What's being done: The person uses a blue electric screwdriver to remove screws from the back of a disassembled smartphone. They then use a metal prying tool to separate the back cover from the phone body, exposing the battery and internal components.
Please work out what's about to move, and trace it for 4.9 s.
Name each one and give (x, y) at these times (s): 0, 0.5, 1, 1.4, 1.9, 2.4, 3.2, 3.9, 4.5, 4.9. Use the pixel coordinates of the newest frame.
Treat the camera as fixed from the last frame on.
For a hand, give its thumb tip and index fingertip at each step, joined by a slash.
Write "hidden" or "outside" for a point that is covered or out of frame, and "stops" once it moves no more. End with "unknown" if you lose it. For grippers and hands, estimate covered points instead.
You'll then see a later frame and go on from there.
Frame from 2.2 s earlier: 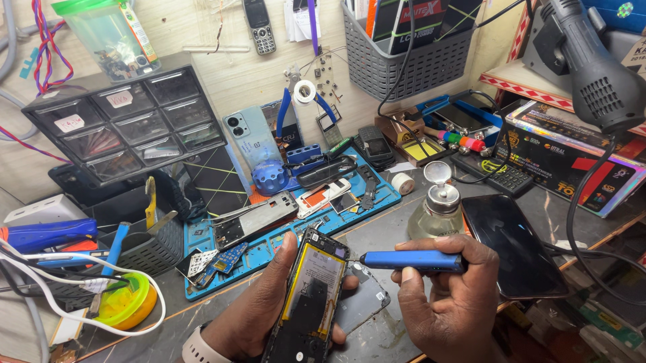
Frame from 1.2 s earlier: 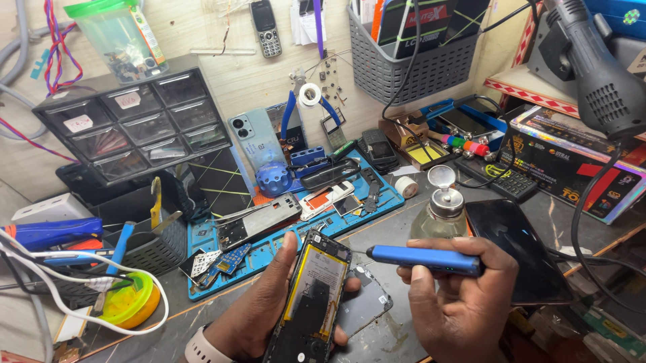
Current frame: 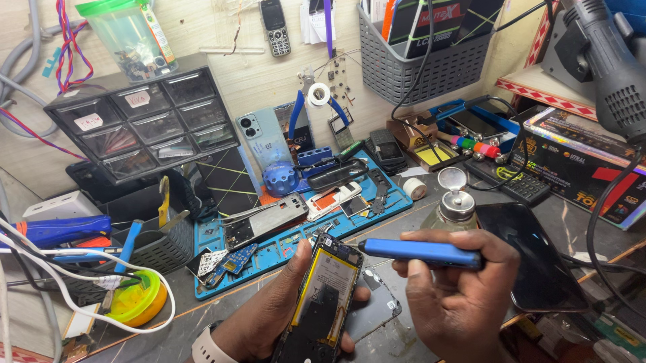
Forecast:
blue electric screwdriver: (421, 252) (441, 250) (386, 252) (361, 234) (383, 223) (393, 242) (416, 287) stops
smartphone body with yellow-edged battery: (323, 298) (307, 297) (309, 270) (307, 266) (302, 256) (283, 276) (290, 254) (288, 252) (295, 255) (297, 256)
black phone midframe: (323, 298) (307, 297) hidden hidden hidden (283, 276) (291, 243) (288, 242) (295, 249) (297, 254)
left hand: (299, 239)/(355, 265) (283, 233)/(339, 257) (308, 306)/(305, 233) (307, 299)/(305, 233) (307, 291)/(299, 233) (271, 235)/(310, 243) (297, 267)/(307, 259) (296, 270)/(306, 250) (308, 272)/(312, 261) (308, 277)/(311, 268)
right hand: (415, 264)/(460, 237) (435, 259)/(483, 212) (386, 271)/(379, 217) (358, 248)/(359, 216) (381, 241)/(388, 208) (328, 255)/(336, 240) (306, 256)/(327, 242) (307, 253)/(322, 247) (310, 261)/(338, 242) (315, 268)/(342, 244)

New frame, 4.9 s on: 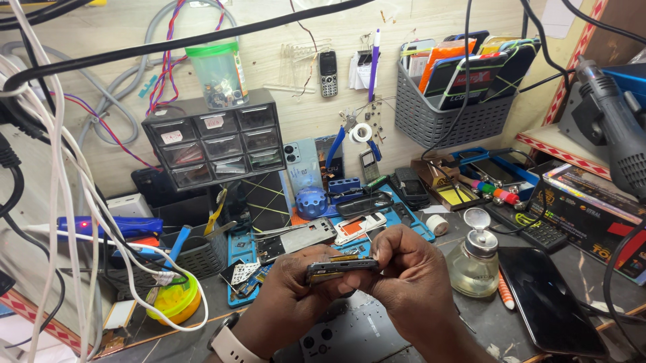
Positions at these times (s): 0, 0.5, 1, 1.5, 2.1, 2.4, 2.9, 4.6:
black phone midframe: (341, 266) (341, 264) (338, 276) (337, 281) (352, 266) (351, 272) (341, 266) hidden
left hand: (351, 287)/(353, 280) (347, 278)/(349, 268) (344, 288)/(355, 264) (339, 286)/(341, 267) (336, 279)/(317, 279) (339, 277)/(321, 273) (329, 270)/(322, 258) (287, 293)/(294, 272)
right hand: (355, 281)/(381, 261) (346, 275)/(379, 253) (323, 298)/(359, 275) (329, 295)/(359, 280) (373, 272)/(410, 263) (366, 282)/(386, 268) (373, 267)/(386, 262) (360, 307)/(367, 305)

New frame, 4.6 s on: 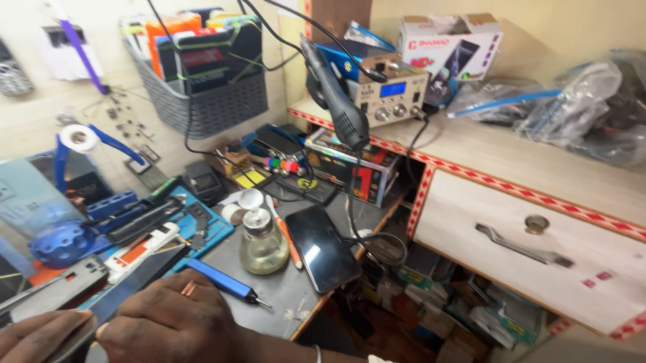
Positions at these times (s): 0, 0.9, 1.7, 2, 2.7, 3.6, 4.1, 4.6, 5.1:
smartphone body with yellow-edged battery: (121, 297) (46, 291) (49, 284) (107, 254) (94, 275) (78, 289) (67, 293) (76, 289) (74, 294)
black phone midframe: hidden (52, 300) (51, 288) (109, 257) (95, 277) (78, 290) (68, 295) (78, 292) (76, 298)
left hand: (67, 356)/(73, 325) (8, 337)/(2, 312) (32, 316)/outside (53, 310)/(43, 298) (37, 322)/(44, 303) (46, 323)/(47, 303) (61, 312)/(1, 277) (62, 305)/(41, 307) (52, 308)/(33, 303)
right hand: (109, 340)/(113, 334) (148, 259)/(130, 243) (109, 266)/(89, 260) (144, 259)/(131, 242) (129, 268)/(146, 245) (87, 317)/(116, 273) (119, 280)/(127, 267) (115, 285)/(132, 268) (114, 279)/(128, 267)

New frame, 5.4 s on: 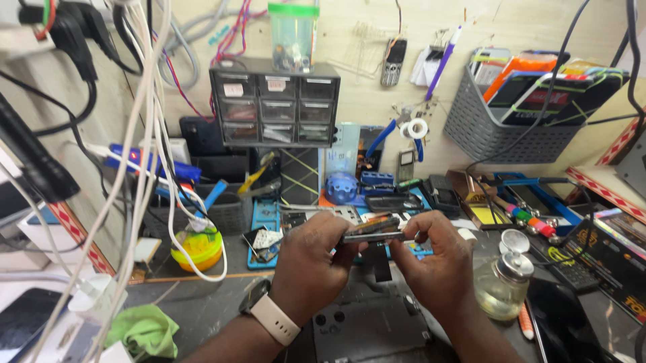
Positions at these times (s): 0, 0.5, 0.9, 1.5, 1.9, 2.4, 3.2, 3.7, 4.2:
smartphone body with yellow-edged battery: (373, 230) (383, 232) (392, 214) (368, 217) (353, 221) (351, 218) (384, 238) (389, 243) (353, 274)
black phone midframe: (373, 236) (383, 234) (392, 214) (368, 217) (353, 221) (351, 218) (384, 238) (391, 243) (363, 244)
left hand: (364, 243)/(351, 237) (364, 246)/(353, 221) (354, 226)/(350, 212) (359, 234)/(338, 202) (352, 246)/(356, 233) (360, 239)/(360, 213) (386, 250)/(384, 229) (379, 244)/(388, 240) (361, 230)/(371, 242)
right hand: (388, 240)/(408, 231) (392, 237)/(396, 223) (405, 227)/(406, 212) (400, 234)/(399, 220) (383, 242)/(382, 226) (378, 243)/(376, 235) (406, 230)/(392, 208) (412, 226)/(393, 211) (396, 229)/(384, 223)

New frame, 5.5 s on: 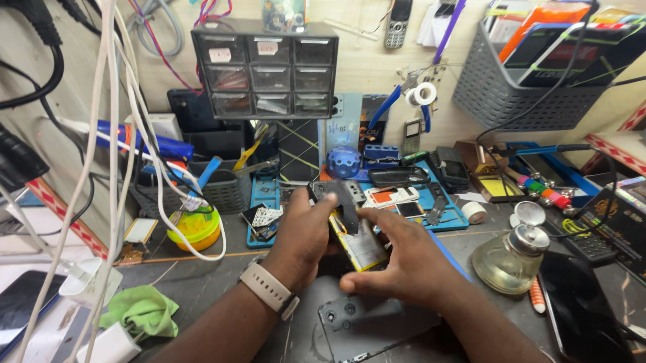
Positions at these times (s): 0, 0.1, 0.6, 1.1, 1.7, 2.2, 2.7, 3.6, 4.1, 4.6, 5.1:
smartphone body with yellow-edged battery: (357, 238) (361, 231) (357, 232) (356, 239) (352, 247) (346, 260) (365, 263) (367, 262) (366, 268) stops
black phone midframe: (345, 216) (351, 211) (350, 219) (350, 223) (348, 229) (335, 235) (341, 239) (346, 240) (344, 243) stops
left hand: (331, 193)/(334, 191) (334, 186)/(343, 186) (327, 186)/(348, 187) (324, 197)/(338, 205) (325, 200)/(341, 205) (360, 199)/(357, 206) (354, 201)/(363, 205) (357, 203)/(363, 205) (356, 201)/(363, 211) stops
right hand: (351, 274)/(363, 209) (354, 269)/(366, 206) (360, 254)/(362, 217) (376, 233)/(376, 221) (365, 235)/(372, 223) (358, 244)/(350, 224) (363, 235)/(367, 222) (359, 242)/(358, 229) (360, 259)/(355, 244) (362, 259)/(354, 249) (356, 264)/(347, 247)

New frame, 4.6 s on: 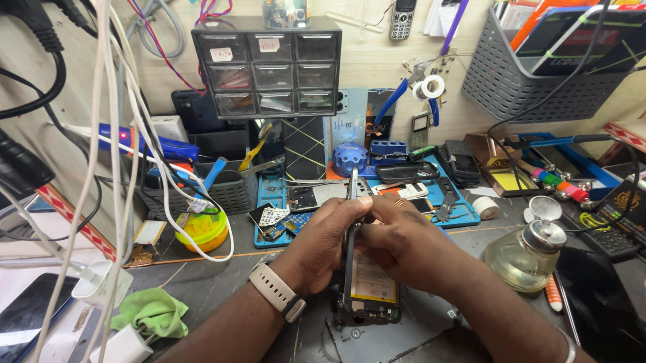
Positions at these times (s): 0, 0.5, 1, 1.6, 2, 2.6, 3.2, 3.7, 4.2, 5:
smartphone body with yellow-edged battery: (372, 270) (371, 270) (373, 270) (370, 259) (372, 263) (371, 270) (370, 263) (369, 243) (414, 201) (413, 197)
black phone midframe: (349, 244) (349, 245) (350, 245) (339, 235) (341, 238) (337, 237) (339, 234) (356, 234) (325, 224) (321, 228)
left hand: (362, 198)/(373, 209) (362, 197)/(372, 208) (363, 198)/(376, 209) (351, 190)/(374, 204) (351, 187)/(374, 207) (348, 186)/(367, 210) (348, 182)/(373, 208) (324, 178)/(353, 185) (305, 186)/(310, 191) (405, 360)/(373, 297)
right hand: (370, 257)/(361, 247) (364, 262)/(354, 245) (362, 268)/(356, 246) (368, 245)/(369, 224) (358, 257)/(358, 232) (358, 240)/(359, 230) (362, 226)/(372, 204) (381, 212)/(384, 189) (439, 175)/(450, 159) (440, 172)/(453, 155)

